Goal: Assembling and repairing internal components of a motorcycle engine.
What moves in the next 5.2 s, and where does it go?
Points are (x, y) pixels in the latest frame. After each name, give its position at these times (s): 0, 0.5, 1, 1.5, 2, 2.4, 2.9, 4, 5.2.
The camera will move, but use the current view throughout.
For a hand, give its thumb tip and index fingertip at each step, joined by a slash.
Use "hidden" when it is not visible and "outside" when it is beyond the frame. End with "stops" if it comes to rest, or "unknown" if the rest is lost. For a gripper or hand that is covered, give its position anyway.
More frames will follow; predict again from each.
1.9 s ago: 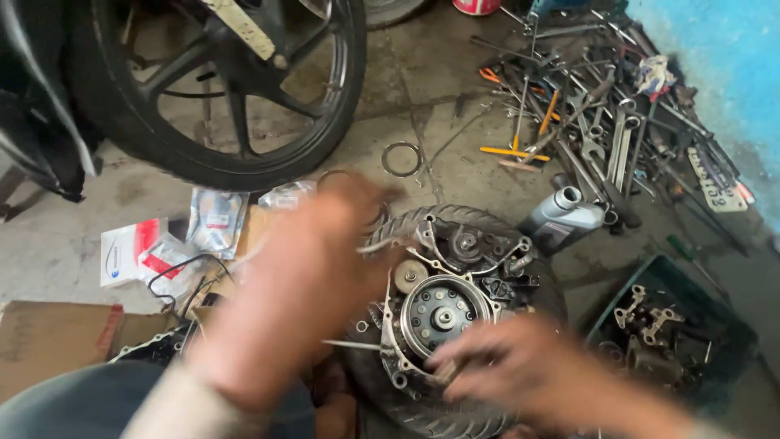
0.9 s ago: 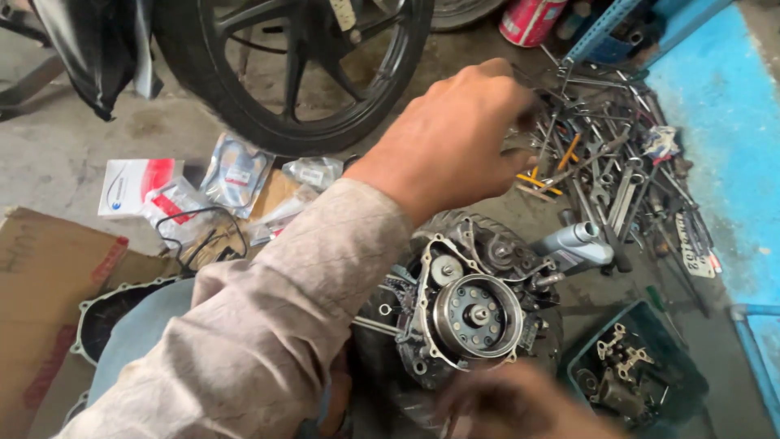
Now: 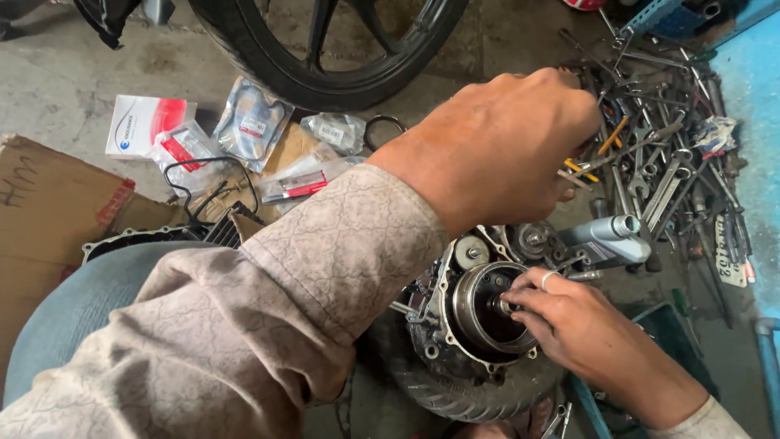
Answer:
left hand: (555, 180)/(560, 141) (542, 179)/(559, 148) (537, 173)/(563, 143) (535, 170)/(562, 140) (538, 177)/(559, 143) (532, 176)/(557, 147) (536, 194)/(556, 164) (536, 206)/(556, 183) (405, 277)/(389, 264)
right hand: (518, 320)/(502, 297) (504, 315)/(509, 294) (498, 309)/(523, 286) (502, 323)/(526, 296) (509, 311)/(533, 293) (503, 316)/(518, 289) (499, 315)/(518, 291) (499, 311)/(525, 307) (509, 314)/(528, 297)

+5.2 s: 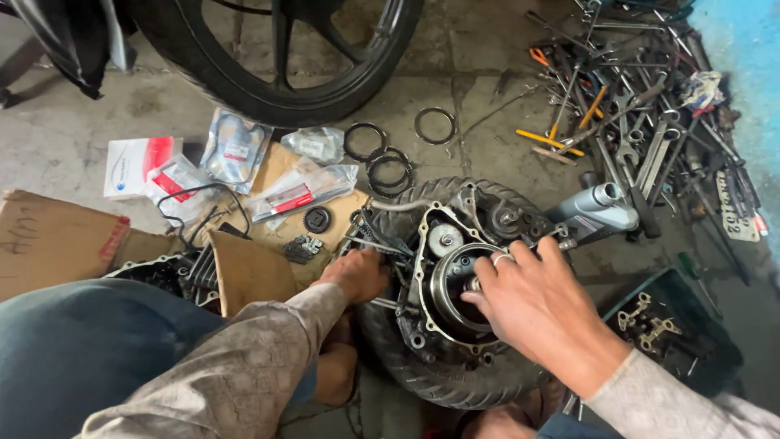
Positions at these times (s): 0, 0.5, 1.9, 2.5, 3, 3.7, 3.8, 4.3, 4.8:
right hand: (472, 294)/(491, 276) (473, 296)/(490, 283) (470, 294)/(493, 276) (474, 290)/(490, 285) (466, 293)/(485, 278) (463, 283)/(500, 290) (464, 289)/(493, 282) (463, 291)/(485, 279) (467, 287)/(480, 276)

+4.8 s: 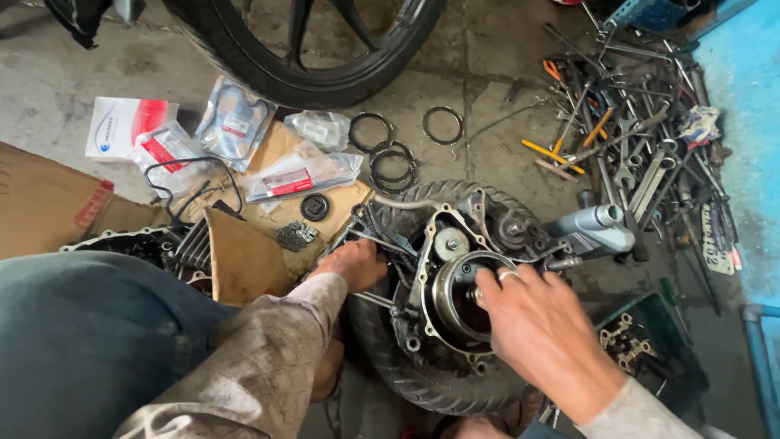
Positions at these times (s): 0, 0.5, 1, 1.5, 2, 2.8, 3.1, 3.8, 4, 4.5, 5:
steel gear shaft pin: (452, 244) (452, 244) hidden hidden hidden hidden hidden hidden hidden hidden (536, 222)
left hand: (385, 259)/(368, 248) (388, 254)/(374, 249) (522, 90)/(519, 55) (461, 139)/(471, 126) (445, 261)/(445, 235) (444, 256)/(444, 224) (442, 261)/(447, 221) (438, 262)/(453, 227) (437, 265)/(452, 231) (437, 263)/(444, 225) (440, 269)/(452, 219)
right hand: (482, 300)/(495, 290) (486, 303)/(503, 286) (437, 243)/(446, 226) (465, 213)/(469, 201) (480, 241)/(484, 233) (458, 241)/(469, 234) (460, 245)/(473, 237) (461, 243)/(473, 236) (454, 245)/(472, 240) (462, 243)/(480, 224) (565, 233)/(565, 230)

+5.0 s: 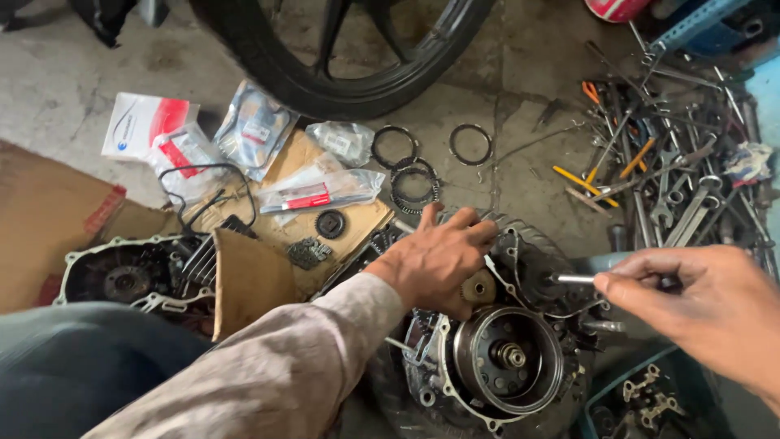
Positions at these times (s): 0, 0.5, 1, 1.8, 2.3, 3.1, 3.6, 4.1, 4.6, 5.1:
starter idler gear: (478, 288) (483, 281) (511, 226) (584, 269) (589, 270) (608, 287) (644, 287) (637, 304) (619, 296) (604, 292)
steel gear shaft pin: (578, 279) (581, 299) (596, 272) (700, 257) (765, 244) (744, 251) (697, 249) (725, 278) hidden hidden
small metal washer: hidden hidden hidden hidden (742, 327) (703, 312) (714, 293) (729, 269) (689, 258) (671, 268)
left hand: (462, 314)/(479, 258) (466, 288)/(483, 272) (504, 222)/(505, 211) (586, 191)/(672, 246) (592, 193)/(673, 237) (665, 308)/(645, 293) (713, 317)/(687, 293) (718, 270)/(697, 285) (674, 251)/(668, 260) (621, 258)/(651, 262)
right hand: (608, 291)/(609, 285) (608, 308)/(609, 308) (632, 285)/(626, 280) (751, 268)/(704, 287) outside/(740, 271) (777, 272)/(711, 272) (744, 272)/(689, 273) (765, 287)/(742, 264) (707, 286)/(657, 274) (703, 283)/(671, 283)

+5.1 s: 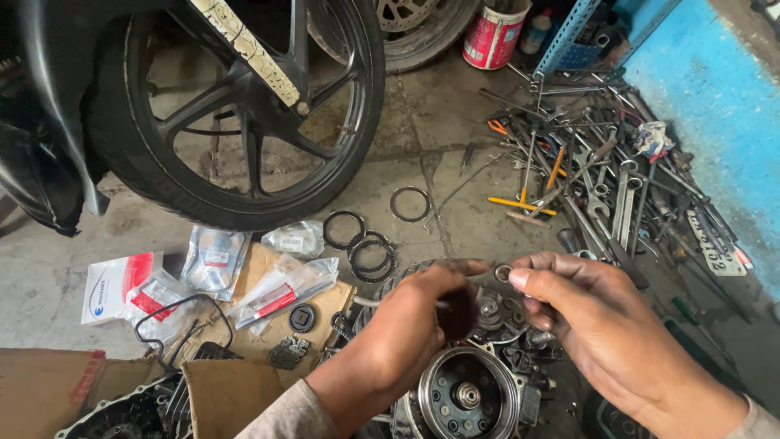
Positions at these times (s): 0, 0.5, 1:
starter idler gear: (456, 312) (479, 298) (472, 311)
small metal washer: (503, 273) (488, 302) (491, 299)
left hand: (455, 281)/(489, 273) (467, 318)/(482, 266) (477, 307)/(490, 285)
right hand: (525, 278)/(511, 284) (507, 308)/(499, 308) (506, 307)/(502, 305)

